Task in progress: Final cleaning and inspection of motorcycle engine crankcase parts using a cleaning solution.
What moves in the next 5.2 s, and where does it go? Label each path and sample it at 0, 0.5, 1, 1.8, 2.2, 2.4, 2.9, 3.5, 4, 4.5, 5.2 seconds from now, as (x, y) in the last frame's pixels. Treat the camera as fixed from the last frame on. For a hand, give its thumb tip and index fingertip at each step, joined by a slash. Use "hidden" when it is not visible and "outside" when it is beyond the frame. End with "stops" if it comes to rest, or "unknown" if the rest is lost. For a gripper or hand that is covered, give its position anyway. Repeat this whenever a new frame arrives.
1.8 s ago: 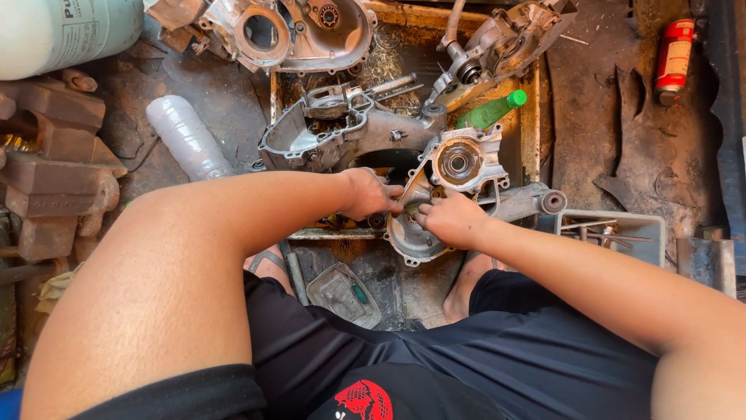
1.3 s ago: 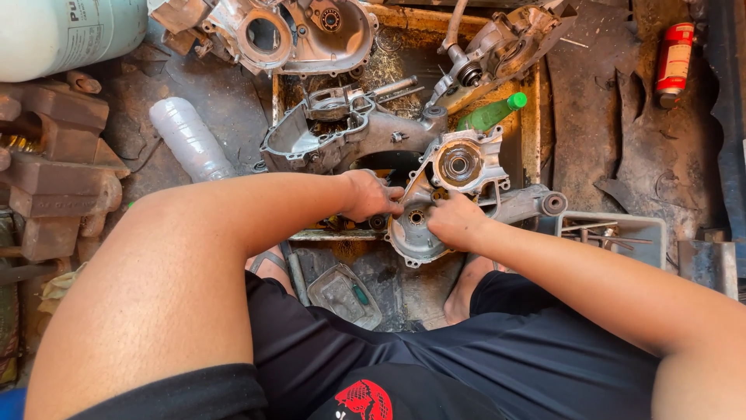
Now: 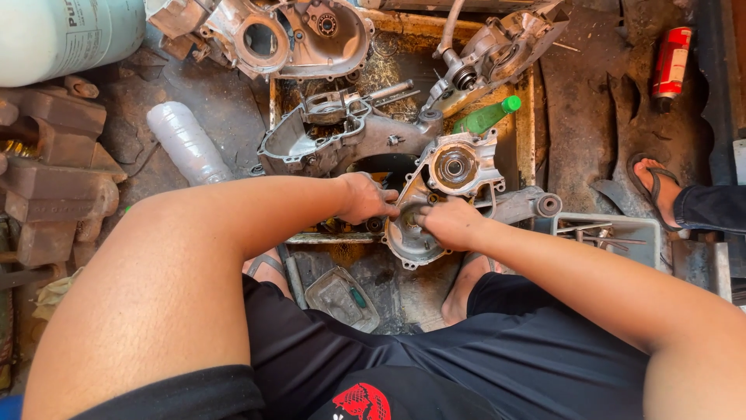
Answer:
left hand: (366, 219)/(390, 218) (363, 219)/(394, 219) (358, 225)/(396, 221) (352, 225)/(396, 223) (356, 226)/(396, 224) stops
right hand: (426, 233)/(427, 226) (442, 231)/(450, 227) (441, 228)/(447, 229) (448, 233)/(451, 232) (443, 231)/(445, 233) (450, 221)/(454, 225) (446, 222)/(450, 229) (441, 216)/(443, 218) (438, 225)/(438, 226) (440, 220)/(442, 224) (444, 221)/(444, 222)

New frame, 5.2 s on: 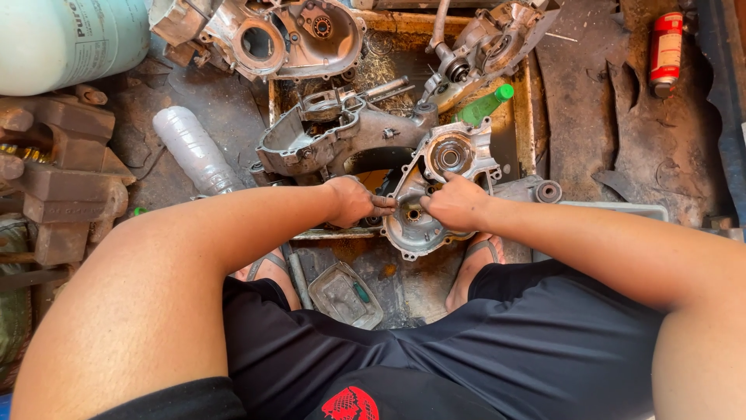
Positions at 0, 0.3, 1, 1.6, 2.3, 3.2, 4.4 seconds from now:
right hand: (438, 207)/(438, 209) (435, 211)/(440, 213) (435, 216)/(434, 218) (438, 222)/(440, 217) (432, 224)/(434, 220) (434, 207)/(438, 205) (441, 217)/(445, 220)

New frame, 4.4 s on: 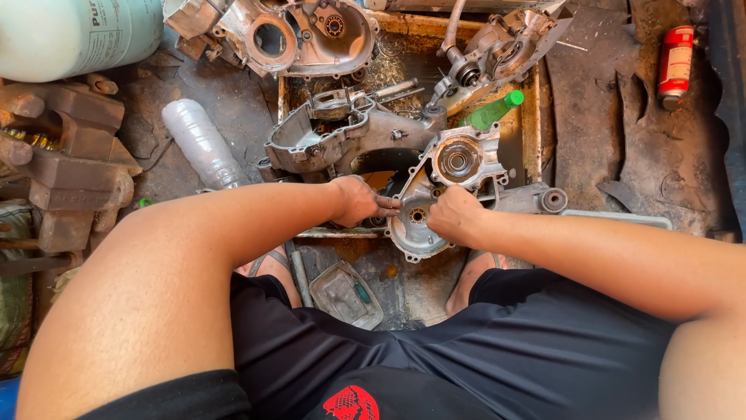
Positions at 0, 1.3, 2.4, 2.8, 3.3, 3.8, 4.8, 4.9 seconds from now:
green plastic bottle: (492, 112) (492, 112) (502, 94) (498, 136) (542, 190) (544, 181) (558, 174) (557, 176)
small dark scrubbing pad: hidden (414, 196) (409, 210) (407, 202) (395, 198) stops
left hand: (361, 216)/(397, 214) (421, 204)/(411, 203) (412, 223)/(414, 215) (413, 219)/(418, 212) (404, 214)/(393, 210) (403, 211)/(399, 205) stops
right hand: (446, 220)/(451, 223) (430, 179)/(432, 173) (510, 66)/(531, 66) (471, 70)/(483, 54) (480, 226)/(480, 200) (478, 197)/(481, 190) (489, 189)/(491, 183) (486, 188)/(491, 182)

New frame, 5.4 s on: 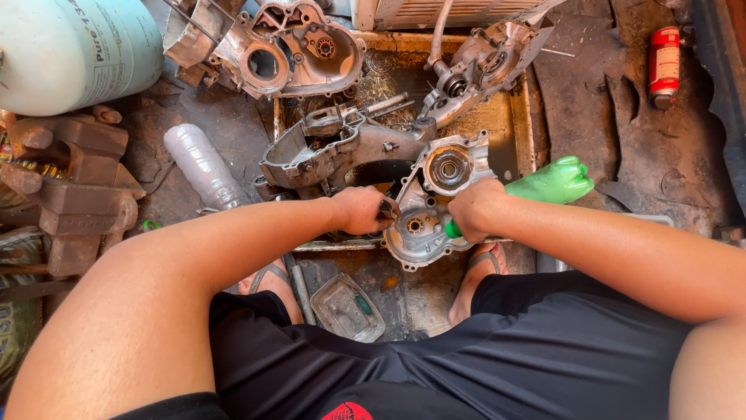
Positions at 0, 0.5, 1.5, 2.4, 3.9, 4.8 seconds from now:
green plastic bottle: (530, 194) (530, 194) (542, 178) (570, 125) (485, 122) (485, 122)
small dark scrubbing pad: (386, 209) (386, 208) (386, 209) (393, 206) (419, 203) hidden
left hand: (394, 221)/(396, 215) (394, 221)/(395, 213) (394, 221)/(396, 215) (399, 224)/(380, 220) (425, 214)/(404, 211) (361, 234)/(397, 222)
right hand: (475, 226)/(472, 218) (465, 226)/(465, 219) (474, 191)/(476, 190) (491, 130)/(503, 120) (417, 182)/(416, 182) (430, 237)/(427, 231)

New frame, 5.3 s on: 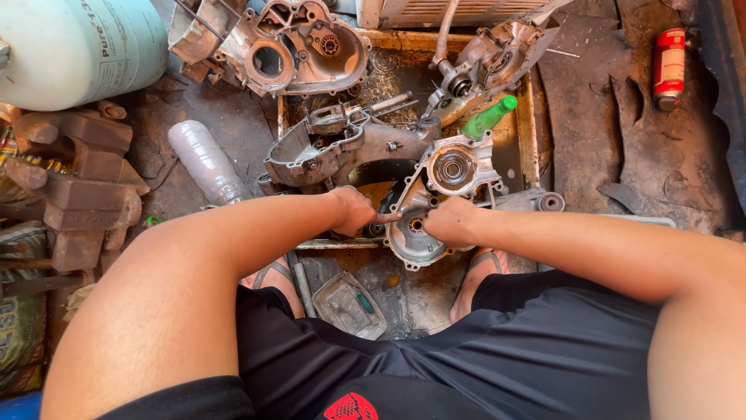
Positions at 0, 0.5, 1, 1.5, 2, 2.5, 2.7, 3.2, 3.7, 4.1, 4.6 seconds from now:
left hand: (361, 233)/(366, 225) (361, 231)/(369, 224) (362, 232)/(371, 224) (363, 229)/(379, 224) (361, 229)/(387, 222) (364, 228)/(397, 218) (363, 229)/(397, 218) (363, 230)/(371, 224) (363, 230)/(366, 223) (363, 229)/(366, 222) (361, 228)/(393, 220)
right hand: (444, 231)/(441, 230) (441, 231)/(445, 230) (429, 220)/(427, 222) (435, 218)/(437, 223) (441, 221)/(445, 227) (442, 234)/(444, 234) (439, 230)/(445, 231) (439, 230)/(443, 231) (434, 216)/(437, 223) (439, 228)/(441, 231) (434, 217)/(437, 220)

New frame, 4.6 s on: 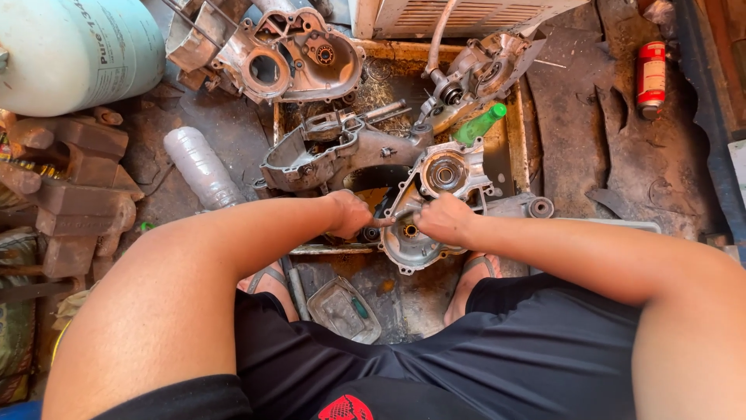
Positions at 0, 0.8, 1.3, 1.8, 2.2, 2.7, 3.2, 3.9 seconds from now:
left hand: (357, 232)/(388, 224) (358, 230)/(393, 223) (359, 233)/(367, 226) stops
right hand: (429, 221)/(431, 224) (437, 229)/(440, 233) (437, 234)/(439, 235) (437, 225)/(440, 229) (428, 217)/(429, 222) (430, 219)/(429, 220) (426, 245)/(436, 242) (434, 221)/(440, 227)

